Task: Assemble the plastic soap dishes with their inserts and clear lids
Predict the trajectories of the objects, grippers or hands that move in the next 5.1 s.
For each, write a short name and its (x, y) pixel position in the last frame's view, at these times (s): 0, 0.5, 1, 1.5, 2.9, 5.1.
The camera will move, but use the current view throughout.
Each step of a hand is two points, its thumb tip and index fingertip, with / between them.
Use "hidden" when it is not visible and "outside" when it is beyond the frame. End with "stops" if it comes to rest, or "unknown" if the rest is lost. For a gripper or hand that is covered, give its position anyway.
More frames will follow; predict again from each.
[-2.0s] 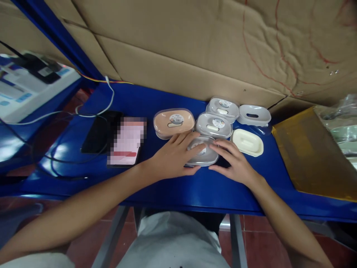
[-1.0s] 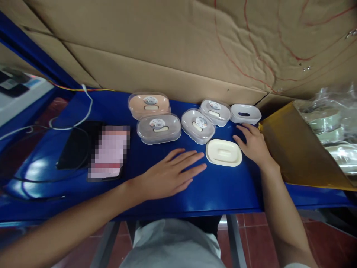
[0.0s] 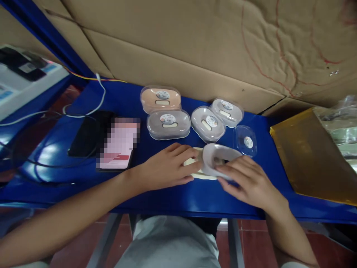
clear lid with sticker: (168, 122) (168, 122) (168, 122) (168, 122) (179, 136) (179, 123)
grey slotted soap dish insert: (208, 125) (208, 125) (208, 125) (208, 125) (214, 138) (230, 148)
clear lid with sticker: (210, 121) (210, 121) (210, 121) (210, 121) (217, 132) (227, 122)
grey slotted soap dish insert: (221, 160) (203, 160) (202, 160) (206, 165) (260, 141) (255, 149)
clear lid with sticker: (245, 141) (245, 141) (245, 145) (208, 158) (273, 129) (273, 129)
cream soap dish base: (201, 167) hidden hidden hidden hidden (258, 154)
left hand: (191, 174)/(198, 166) (190, 176)/(196, 161) (189, 172)/(199, 157) (191, 174)/(207, 150) (180, 145)/(181, 133) (164, 94)/(158, 87)
right hand: (222, 177)/(215, 169) (203, 181)/(192, 173) (237, 155)/(246, 135) (218, 182)/(206, 164) (219, 150)/(221, 137) (252, 141)/(251, 138)

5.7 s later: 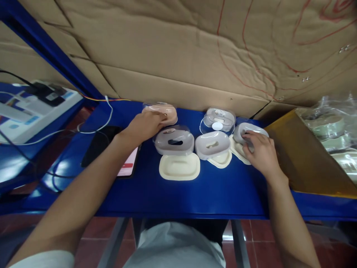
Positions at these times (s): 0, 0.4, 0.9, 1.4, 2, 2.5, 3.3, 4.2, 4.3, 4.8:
grey slotted soap dish insert: (175, 143) (175, 143) (175, 143) (175, 143) (175, 143) (175, 143) (184, 152) (184, 149) (184, 150) (191, 170)
cream soap dish base: (180, 167) (180, 167) (180, 167) (180, 167) (180, 167) (180, 167) (180, 167) (176, 180) (175, 179) (181, 191)
grey slotted soap dish insert: (212, 144) (212, 144) (212, 144) (212, 144) (212, 144) (212, 144) (220, 154) (229, 139) stops
cream soap dish base: (221, 159) (221, 159) (221, 159) (221, 159) (221, 159) (221, 159) (221, 159) (207, 169) (217, 173) (217, 173)
grey slotted soap dish insert: (219, 119) (217, 119) (218, 123) (216, 123) (233, 117) (239, 119) (247, 122) stops
grey slotted soap dish insert: (250, 135) (252, 137) (255, 139) (258, 141) stops
cream soap dish base: hidden (173, 126) (174, 124) (174, 122) (174, 123) (185, 124) (178, 130) stops
left hand: (166, 123)/(170, 119) (165, 118)/(169, 112) (165, 120)/(167, 123) (168, 128)/(166, 125) (167, 126)/(167, 127) (181, 123)/(187, 122) (189, 165)/(191, 155) (176, 187)/(183, 177) (172, 201)/(178, 186) (178, 202)/(174, 177)
right hand: (244, 143)/(241, 136) (226, 125)/(224, 114) (226, 125)/(222, 124) (220, 135)/(212, 124) (236, 117)/(231, 114) unknown

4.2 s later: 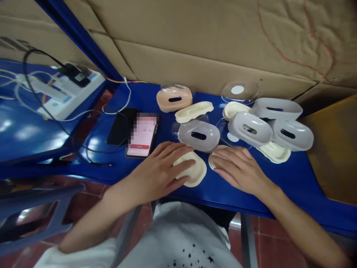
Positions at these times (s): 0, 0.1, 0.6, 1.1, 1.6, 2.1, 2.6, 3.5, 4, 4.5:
grey slotted soap dish insert: (199, 136) (199, 136) (205, 158) (194, 173) (183, 177) (181, 177) (181, 173) (183, 171) (184, 172) (180, 163)
clear lid with sticker: (187, 125) (187, 125) (187, 125) (187, 125) (187, 125) (193, 145) (182, 169) (185, 167) (185, 168) (180, 160)
cream soap dish base: (190, 167) (188, 166) (193, 181) hidden hidden hidden hidden hidden hidden (174, 181)
cream soap dish base: (222, 159) (234, 165) stops
left hand: (190, 173)/(197, 164) (184, 185)/(191, 172) (190, 187)/(187, 163) (190, 187)/(193, 166) (180, 191)/(181, 171) (176, 191)/(177, 163) (181, 188)/(169, 154) (180, 187)/(173, 155) (181, 187)/(174, 154) (171, 174)/(170, 158)
right hand: (216, 168)/(206, 162) (216, 166)/(204, 154) (212, 174)/(210, 167) (200, 192)/(198, 184) (210, 157)/(194, 148) (197, 159)/(191, 141) (188, 188)/(176, 171) (194, 188)/(180, 170) (191, 188)/(178, 173) (212, 180)/(208, 158)

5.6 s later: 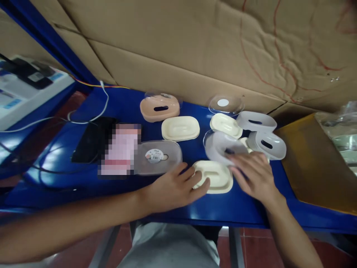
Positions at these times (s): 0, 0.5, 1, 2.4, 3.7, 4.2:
grey slotted soap dish insert: (226, 149) (212, 176) (210, 175) (210, 175) (209, 172) (208, 179)
clear lid with sticker: (211, 141) (211, 141) (211, 141) (212, 170) (211, 169) (210, 176)
cream soap dish base: (213, 177) hidden hidden (215, 191) hidden hidden
cream soap dish base: (180, 129) (180, 129) (180, 129) (180, 129) (180, 129) (194, 137)
right hand: (231, 167)/(227, 159) (220, 197)/(214, 196) (216, 195)/(209, 193) (225, 168)/(219, 153) (232, 167)/(220, 145) (205, 147)/(204, 144)

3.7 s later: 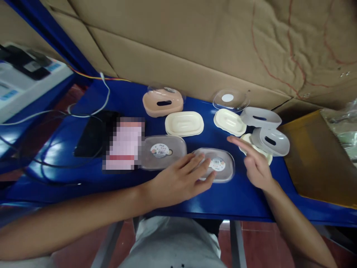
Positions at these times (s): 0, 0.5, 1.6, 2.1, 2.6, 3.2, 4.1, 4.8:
grey slotted soap dish insert: (214, 167) (213, 174) (211, 175) (205, 181) (198, 148) (196, 131) stops
clear lid with sticker: (216, 164) (215, 171) (212, 173) (208, 179) (200, 145) (198, 126) stops
peach slotted soap dish insert: (163, 103) (163, 103) (186, 119) (213, 139) (237, 150) (232, 157) (212, 166) (213, 163)
clear lid with sticker: (168, 92) (168, 92) (168, 92) (168, 92) (168, 92) (168, 92) (240, 145) (215, 160)
cream soap dish base: (184, 124) (198, 132) (210, 142) (210, 142) (210, 142) (223, 192) hidden hidden
left hand: (200, 180)/(213, 175) (204, 183)/(212, 182) (204, 186)/(207, 186) (203, 195)/(216, 190) (201, 160)/(210, 149) (210, 203)/(213, 202) (198, 176)/(206, 166) (204, 179)/(210, 148)
right hand: (238, 162)/(225, 140) (209, 142)/(208, 139) (191, 132)/(178, 116) (222, 155)/(215, 145) (236, 166)/(232, 156) (235, 170)/(232, 164) (237, 158)/(238, 136) (221, 180)/(215, 164)

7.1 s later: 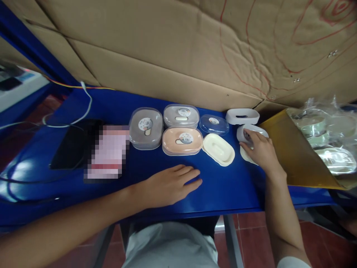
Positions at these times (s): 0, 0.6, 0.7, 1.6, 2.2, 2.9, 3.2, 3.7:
clear lid with sticker: (214, 124) (214, 124) (214, 124) (220, 139) (202, 164) (199, 163) stops
grey slotted soap dish insert: (252, 136) (218, 151) (216, 157) (203, 174) (202, 170) (199, 168) stops
left hand: (190, 186)/(200, 182) (191, 182)/(203, 176) (191, 180)/(205, 172) (190, 188)/(192, 176) (193, 181)/(201, 158) (193, 182)/(200, 160) (193, 179)/(199, 158) (191, 183)/(201, 156)
right hand: (240, 140)/(243, 129) (209, 164)/(203, 148) (210, 173)/(203, 158) (214, 148)/(219, 129) (204, 190)/(195, 168) (205, 185)/(198, 160) (202, 184)/(196, 162) (203, 186)/(194, 168)

